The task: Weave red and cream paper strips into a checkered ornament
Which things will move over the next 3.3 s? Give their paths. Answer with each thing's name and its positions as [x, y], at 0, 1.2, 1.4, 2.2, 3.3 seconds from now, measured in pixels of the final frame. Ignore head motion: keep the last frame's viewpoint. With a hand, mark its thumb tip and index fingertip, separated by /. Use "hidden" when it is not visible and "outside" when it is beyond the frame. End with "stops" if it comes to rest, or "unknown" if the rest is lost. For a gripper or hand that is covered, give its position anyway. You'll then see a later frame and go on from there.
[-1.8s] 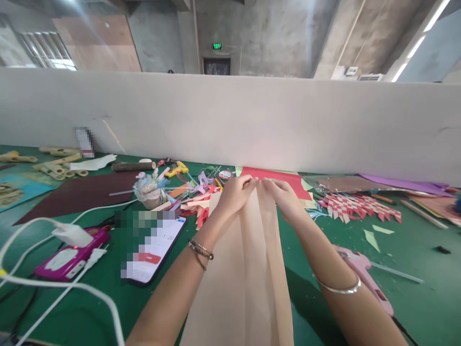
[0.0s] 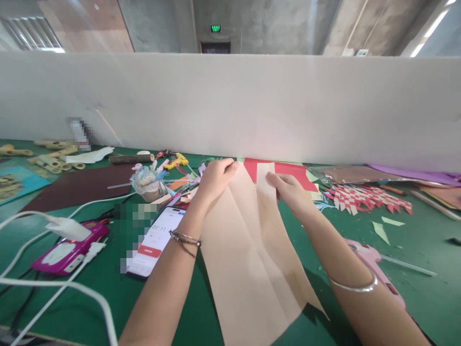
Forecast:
large cream paper sheet: [241, 255] [240, 248] [239, 248] [246, 223] [238, 185]
creased cream paper strip: [279, 240] [273, 226] [273, 229] [284, 201] [289, 177]
left hand: [238, 163]/[226, 173] [234, 160]/[223, 173] [233, 160]/[222, 173] [226, 160]/[219, 172] [207, 153]/[212, 156]
right hand: [267, 173]/[275, 191] [259, 185]/[269, 191] [260, 187]/[271, 199] [278, 170]/[283, 183] [289, 165]/[300, 180]

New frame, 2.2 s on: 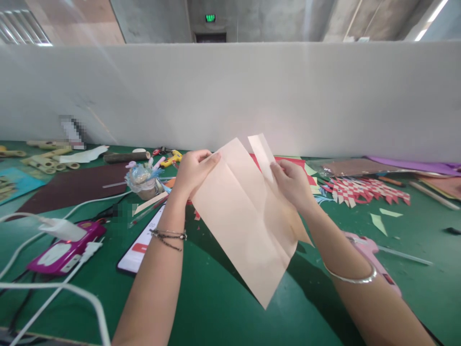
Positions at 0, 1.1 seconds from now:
large cream paper sheet: [241, 219] [234, 180]
creased cream paper strip: [279, 195] [285, 171]
left hand: [219, 155]/[213, 168] [200, 149]/[206, 152]
right hand: [273, 164]/[279, 178] [284, 159]/[295, 174]

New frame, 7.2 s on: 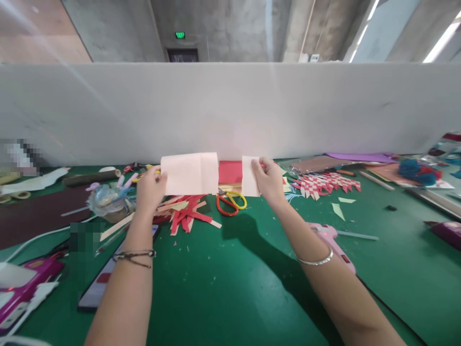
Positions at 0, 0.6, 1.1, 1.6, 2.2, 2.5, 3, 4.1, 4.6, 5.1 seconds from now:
large cream paper sheet: [190, 174] [214, 213] [219, 220] stops
creased cream paper strip: [250, 177] [235, 180] [224, 170] [216, 181] [200, 174] [204, 177] [238, 158] [240, 165] [235, 175] [218, 204]
left hand: [166, 174]/[165, 168] [203, 194]/[199, 178] [218, 179]/[214, 190] [211, 178]/[209, 183] [188, 158]/[188, 158] [195, 161]/[196, 159] [157, 231]/[156, 212] [149, 239]/[134, 217] unknown
right hand: [255, 161]/[255, 172] [239, 169]/[242, 173] [240, 165]/[243, 169] [230, 184]/[226, 187] [220, 193]/[217, 191] [219, 192]/[222, 199] [240, 167]/[239, 176] [246, 163]/[242, 173] [243, 165]/[242, 175] [226, 179]/[225, 188]

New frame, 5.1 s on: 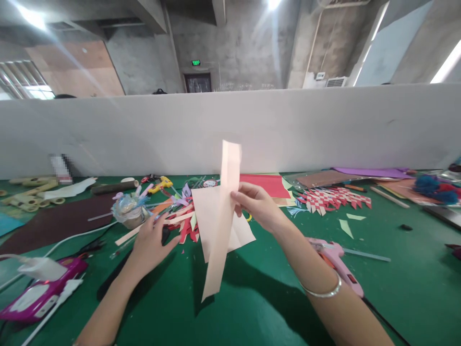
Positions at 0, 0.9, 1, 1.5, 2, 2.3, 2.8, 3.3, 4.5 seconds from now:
large cream paper sheet: [211, 221] [216, 218] [215, 217] [213, 218] [196, 236] stops
creased cream paper strip: [225, 213] [194, 216] [194, 214] [194, 214] [196, 214] [198, 218] [194, 223] [210, 220] [211, 204]
red and yellow scissors: [249, 216] [249, 216] [247, 215] [240, 212] [234, 209] [231, 207] [234, 199] [235, 188] [215, 202]
left hand: [184, 229]/[178, 210] [206, 174]/[210, 180] [205, 174]/[210, 179] [204, 173]/[210, 179] [208, 176]/[214, 180] [212, 177]/[216, 182] [215, 181]/[217, 177] [215, 186]/[219, 188] [206, 176]/[206, 183]
right hand: [231, 192]/[231, 199] [233, 217]/[230, 213] [233, 217]/[231, 212] [231, 214]/[228, 208] [235, 217]/[227, 216] [232, 214]/[232, 207] [234, 200]/[237, 196] [236, 194]/[244, 202] [215, 215]/[222, 217]

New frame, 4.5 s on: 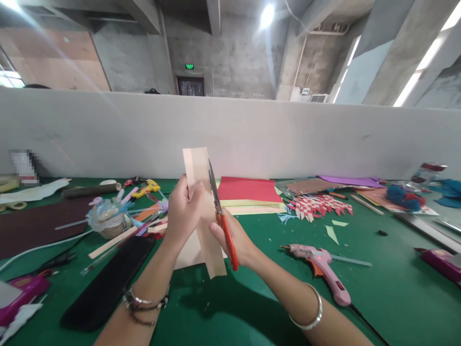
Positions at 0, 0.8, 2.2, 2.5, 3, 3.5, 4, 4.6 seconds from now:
creased cream paper strip: [205, 213] [212, 220] [213, 220] [212, 223] [203, 225] stops
left hand: [201, 183]/[200, 190] [207, 185]/[210, 184] [210, 187]/[209, 194] [211, 188]/[204, 203] [199, 180]/[186, 201] [201, 181]/[190, 203] stops
right hand: [208, 225]/[216, 226] [211, 219]/[216, 227] [214, 216]/[215, 223] [214, 216]/[217, 226] [208, 222]/[213, 230] stops

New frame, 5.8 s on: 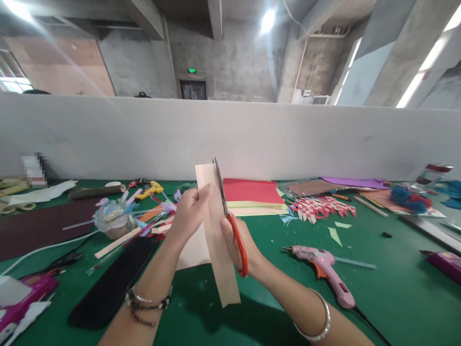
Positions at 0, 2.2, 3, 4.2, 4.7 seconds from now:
creased cream paper strip: [215, 231] [151, 209] [196, 239] [204, 226] [201, 209]
red and yellow scissors: [228, 216] [246, 200] [227, 225] [243, 209] [236, 211]
left hand: [212, 185]/[204, 204] [147, 168]/[158, 166] [204, 184]/[208, 193] [193, 176]/[209, 185] [188, 175]/[203, 179]
right hand: [217, 218]/[228, 233] [242, 191]/[244, 211] [232, 210]/[221, 244] [238, 206]/[240, 203] [201, 236]/[201, 212]

